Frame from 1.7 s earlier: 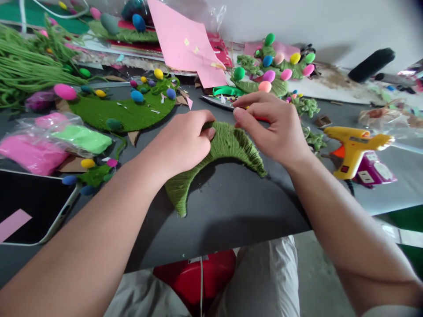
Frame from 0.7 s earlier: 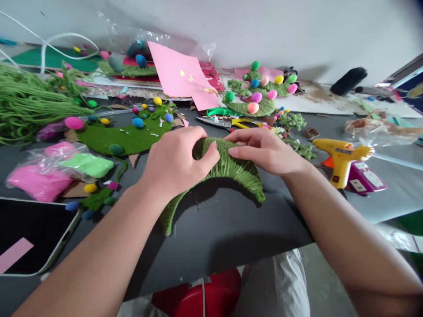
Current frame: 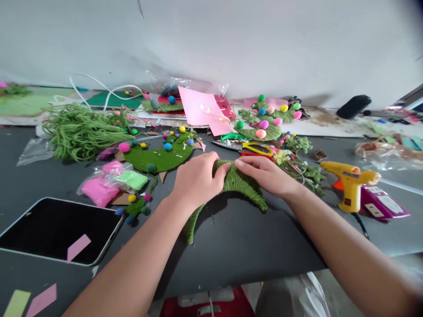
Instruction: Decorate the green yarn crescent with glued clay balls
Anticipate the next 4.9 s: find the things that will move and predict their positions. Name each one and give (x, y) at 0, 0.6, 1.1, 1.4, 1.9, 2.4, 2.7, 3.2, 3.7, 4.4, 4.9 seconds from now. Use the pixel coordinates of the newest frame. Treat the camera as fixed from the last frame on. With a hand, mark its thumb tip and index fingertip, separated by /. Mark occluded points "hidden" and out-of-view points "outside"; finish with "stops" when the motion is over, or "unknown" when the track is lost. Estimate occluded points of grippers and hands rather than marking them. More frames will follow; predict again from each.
green yarn crescent: (229, 179) (226, 185) (224, 171) (223, 170) (216, 174) (237, 178) stops
clear bag of light green clay: (132, 180) (132, 180) (132, 180) (140, 182) (143, 174) (239, 150) (238, 152) (236, 155) (235, 154) stops
left hand: (228, 164)/(216, 172) (230, 154)/(213, 178) (145, 157)/(136, 154) (130, 172)/(122, 175) (135, 168)/(138, 162) (238, 158)/(233, 139) (237, 162)/(236, 154) (226, 160)/(234, 155) (222, 161)/(232, 153) (228, 152)/(226, 141) (250, 161)/(226, 140)
right hand: (231, 168)/(234, 174) (224, 162)/(242, 177) (238, 153)/(242, 165) (239, 155)/(240, 162) (228, 170)/(232, 166) (237, 166)/(237, 152) (241, 155)/(241, 154) (246, 151)/(248, 157) (249, 148)/(250, 156) (246, 151)/(251, 155) (248, 149)/(253, 159)

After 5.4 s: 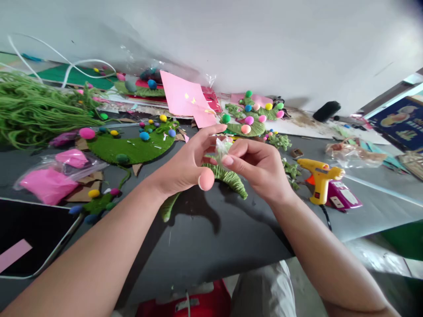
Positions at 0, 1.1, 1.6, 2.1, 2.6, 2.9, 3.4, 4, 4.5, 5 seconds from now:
clear bag of light green clay: (223, 147) hidden hidden (202, 143) (192, 137) (193, 138) (192, 138) (196, 145) (196, 144) (195, 142)
right hand: (221, 160)/(233, 166) (214, 206)/(197, 200) (215, 210)/(218, 200) (232, 151)/(222, 142) (226, 154)/(231, 152) (229, 151)/(228, 150) (223, 158)/(223, 151) (223, 164)/(228, 166) (229, 146)/(235, 152) (232, 140)/(233, 155)

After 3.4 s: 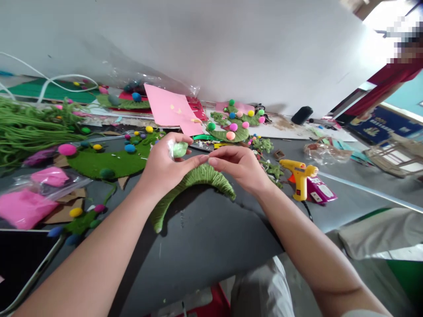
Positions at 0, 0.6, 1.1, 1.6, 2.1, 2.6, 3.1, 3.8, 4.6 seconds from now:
clear bag of light green clay: (178, 149) (183, 155) (182, 154) (181, 152) (188, 151) (194, 157) (197, 161) (203, 155) (207, 157)
left hand: (211, 158)/(194, 144) (212, 170)/(198, 150) (210, 163)/(196, 148) (206, 153)/(197, 146) (202, 159)/(207, 147) (201, 170)/(203, 141) (193, 171)/(198, 146) (208, 165)/(202, 152) (201, 165)/(197, 171)
right hand: (207, 167)/(208, 159) (208, 172)/(214, 174) (213, 154)/(220, 159) (215, 149)/(218, 162) (217, 145)/(222, 161) (206, 161)/(211, 162) (195, 172)/(198, 172) (203, 161)/(211, 164) (213, 165)/(218, 166)

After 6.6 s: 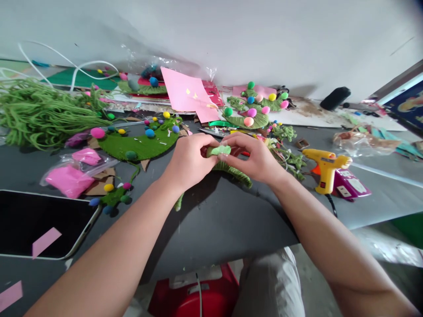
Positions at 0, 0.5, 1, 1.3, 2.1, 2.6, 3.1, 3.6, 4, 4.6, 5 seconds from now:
clear bag of light green clay: (219, 151) (218, 146) (217, 142) (221, 145) (219, 143) (216, 142) (214, 135) (213, 149) (216, 142) stops
left hand: (222, 155)/(221, 152) (218, 153)/(219, 143) (227, 143)/(218, 137) (228, 145)/(224, 143) (227, 139)/(218, 137) (227, 144)/(216, 140) (211, 138)/(209, 129) (210, 142)/(219, 137) (209, 136)/(213, 128) (219, 144)/(217, 135) (218, 145)/(218, 138)
right hand: (218, 158)/(220, 150) (224, 147)/(226, 149) (226, 148)/(224, 145) (220, 155)/(222, 149) (229, 141)/(223, 137) (225, 147)/(220, 143) (237, 137)/(229, 130) (228, 163)/(220, 159) (241, 146)/(225, 129) (233, 132)/(231, 132) (235, 131)/(242, 130)

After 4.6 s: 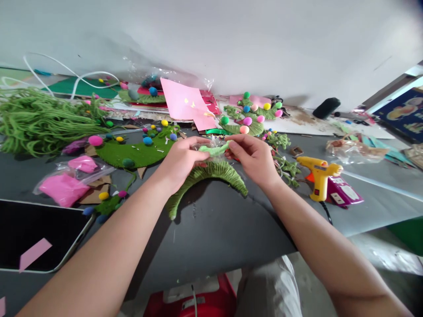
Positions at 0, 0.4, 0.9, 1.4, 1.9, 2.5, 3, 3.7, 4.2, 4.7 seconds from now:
clear bag of light green clay: (212, 149) (214, 151) (214, 150) (214, 151) (214, 150) (211, 151) (210, 150) (209, 149) (208, 152) (210, 160)
piece of light green clay: hidden hidden hidden hidden hidden hidden hidden (233, 146) (225, 161) (220, 172)
left hand: (215, 153)/(213, 144) (214, 154)/(214, 147) (212, 153)/(212, 146) (213, 153)/(212, 146) (212, 153)/(212, 146) (212, 154)/(212, 146) (213, 156)/(213, 146) (212, 153)/(211, 144) (215, 140)/(211, 143) (225, 146)/(216, 148)
right hand: (228, 142)/(226, 141) (230, 141)/(237, 139) (226, 147)/(225, 139) (221, 152)/(222, 143) (218, 159)/(223, 152) (224, 153)/(221, 142) (223, 151)/(224, 146) (230, 144)/(225, 137) (221, 162)/(210, 148) (218, 177)/(205, 166)

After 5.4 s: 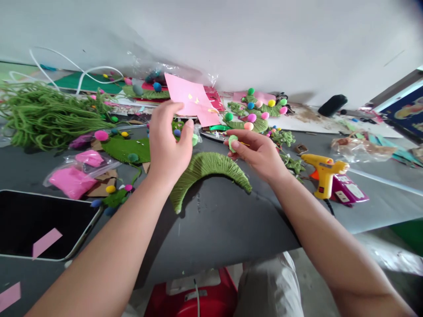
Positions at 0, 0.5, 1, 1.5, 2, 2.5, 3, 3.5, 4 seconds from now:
piece of light green clay: (233, 143) (228, 147) (221, 147) (227, 140) (226, 145) (229, 143) (227, 145) (228, 143) (236, 132)
left hand: (198, 126)/(194, 111) (231, 142)/(232, 146) (233, 145)/(222, 144) (232, 146)/(227, 140) (233, 158)/(238, 141) (237, 151)/(230, 152) (236, 160)/(235, 138) (237, 149)/(227, 149) (235, 158)/(232, 140)
right hand: (229, 144)/(225, 133) (226, 143)/(224, 146) (220, 159)/(219, 133) (235, 137)/(235, 130) (227, 148)/(228, 131) (231, 141)/(229, 139) (224, 151)/(223, 133) (228, 143)/(229, 148) (244, 133)/(236, 126)

